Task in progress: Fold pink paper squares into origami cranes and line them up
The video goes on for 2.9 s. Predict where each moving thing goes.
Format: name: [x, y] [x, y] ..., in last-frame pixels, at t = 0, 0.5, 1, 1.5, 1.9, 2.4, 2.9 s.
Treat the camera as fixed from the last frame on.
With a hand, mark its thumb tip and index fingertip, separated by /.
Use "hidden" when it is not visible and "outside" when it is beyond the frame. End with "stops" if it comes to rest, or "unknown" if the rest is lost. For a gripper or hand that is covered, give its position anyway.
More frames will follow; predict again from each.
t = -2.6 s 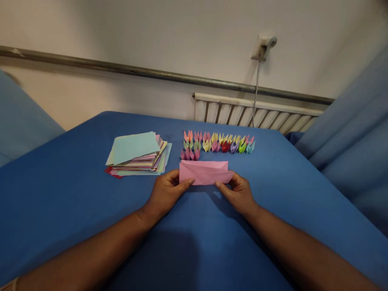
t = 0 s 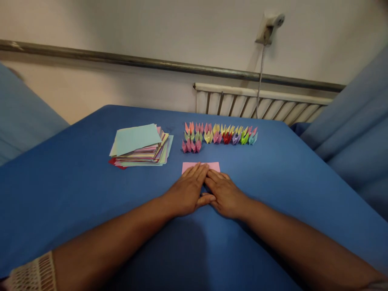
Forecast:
pink paper square: [201, 169] [204, 171] [201, 170] [202, 170] [203, 176] [207, 178] [209, 171]
left hand: [213, 199]/[207, 167] [207, 196]/[197, 167] [209, 217]/[205, 180] [205, 192]/[205, 170] [196, 180]/[205, 171] [196, 179]/[202, 175] [195, 179]/[201, 176]
right hand: [203, 196]/[198, 175] [207, 188]/[212, 165] [206, 203]/[212, 175] [214, 177]/[214, 165] [212, 193]/[209, 192] [222, 169]/[215, 172] [225, 176]/[216, 171]

